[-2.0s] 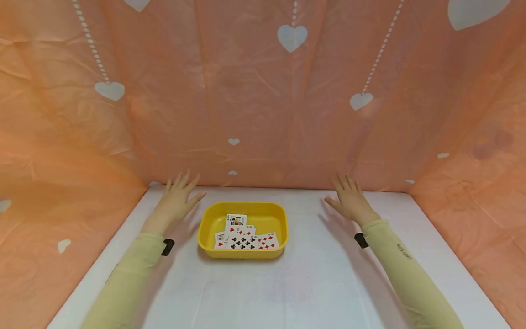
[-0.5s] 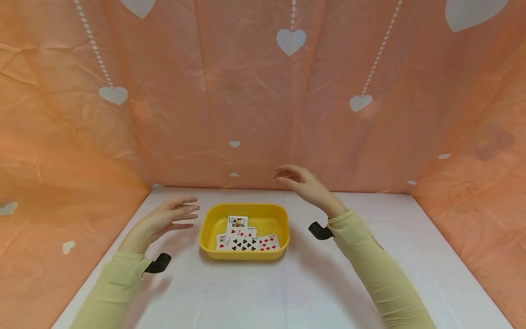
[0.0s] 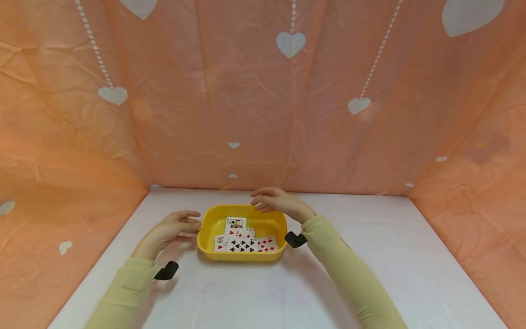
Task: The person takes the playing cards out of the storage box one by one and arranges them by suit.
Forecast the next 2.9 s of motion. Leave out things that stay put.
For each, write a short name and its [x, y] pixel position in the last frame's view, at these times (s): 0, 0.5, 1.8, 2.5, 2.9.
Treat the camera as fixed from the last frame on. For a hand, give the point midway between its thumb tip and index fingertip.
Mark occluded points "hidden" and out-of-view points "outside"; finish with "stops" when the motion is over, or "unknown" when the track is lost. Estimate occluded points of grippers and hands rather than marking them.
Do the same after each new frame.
nine of diamonds card: [244, 236] [244, 236] [245, 234] [255, 216] [283, 204]
right hand: [250, 199] [241, 213] [247, 231] [259, 207] [286, 194]

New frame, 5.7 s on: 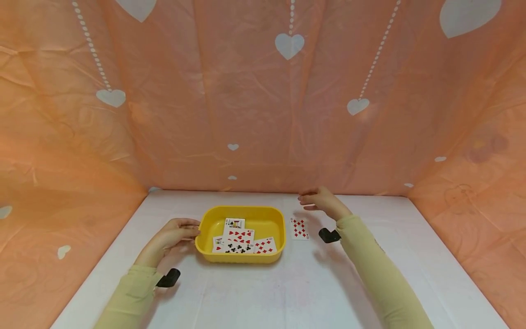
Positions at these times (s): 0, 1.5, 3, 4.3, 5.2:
nine of hearts card: [239, 236] [239, 236] [248, 222] [315, 218] [320, 228]
right hand: [297, 198] [246, 214] [253, 220] [322, 223] [326, 232]

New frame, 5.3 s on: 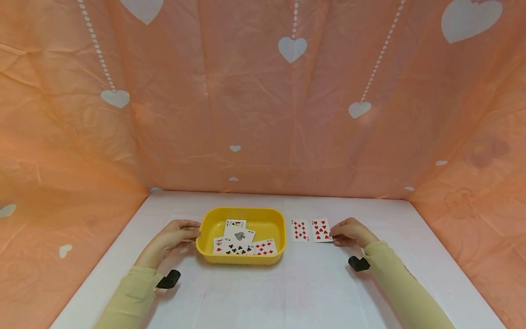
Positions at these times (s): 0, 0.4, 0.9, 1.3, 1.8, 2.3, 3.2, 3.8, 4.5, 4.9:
ace of spades card: [240, 236] [240, 236] [240, 236] [240, 236] [240, 236] [240, 236] [239, 237] [246, 226] [285, 201] [320, 207]
right hand: [326, 234] [327, 235] [323, 213] [294, 197] [257, 206] [245, 213] [244, 231] [252, 224] [292, 202] [327, 209]

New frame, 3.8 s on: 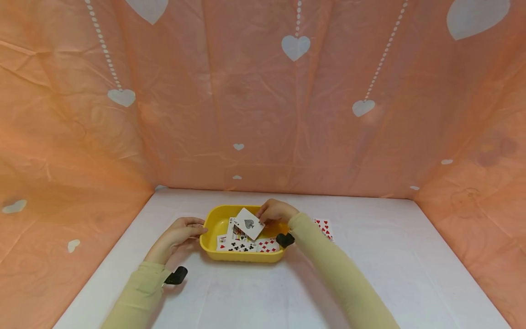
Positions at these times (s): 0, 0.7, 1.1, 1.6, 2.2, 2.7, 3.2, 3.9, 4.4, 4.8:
ace of spades card: [249, 224] [288, 199] [323, 206] [350, 226] [347, 230] stops
right hand: [255, 222] [295, 200] [330, 208] [355, 232] [354, 237] [357, 237] [342, 211] [291, 186] [258, 201] [245, 214]

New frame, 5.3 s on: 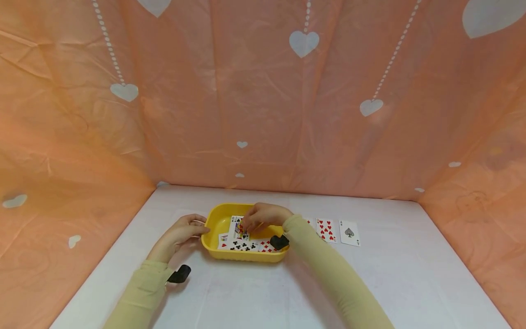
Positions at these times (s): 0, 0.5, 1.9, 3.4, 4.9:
eight of clubs card: [243, 246] [243, 246] [246, 240] [335, 213] [376, 236]
right hand: [240, 228] [242, 236] [249, 234] [340, 214] [383, 240]

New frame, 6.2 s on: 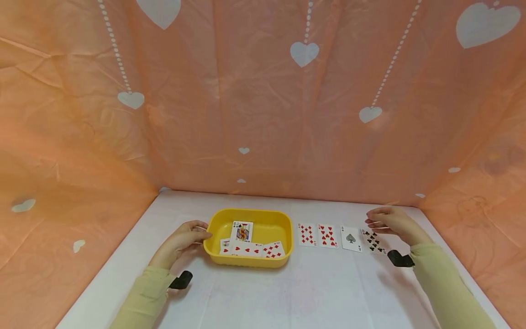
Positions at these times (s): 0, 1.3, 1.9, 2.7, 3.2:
three of hearts card: [247, 250] [247, 250] [247, 250] [246, 248] [248, 239]
right hand: [364, 216] [255, 212] [249, 234] [250, 245] [257, 237]

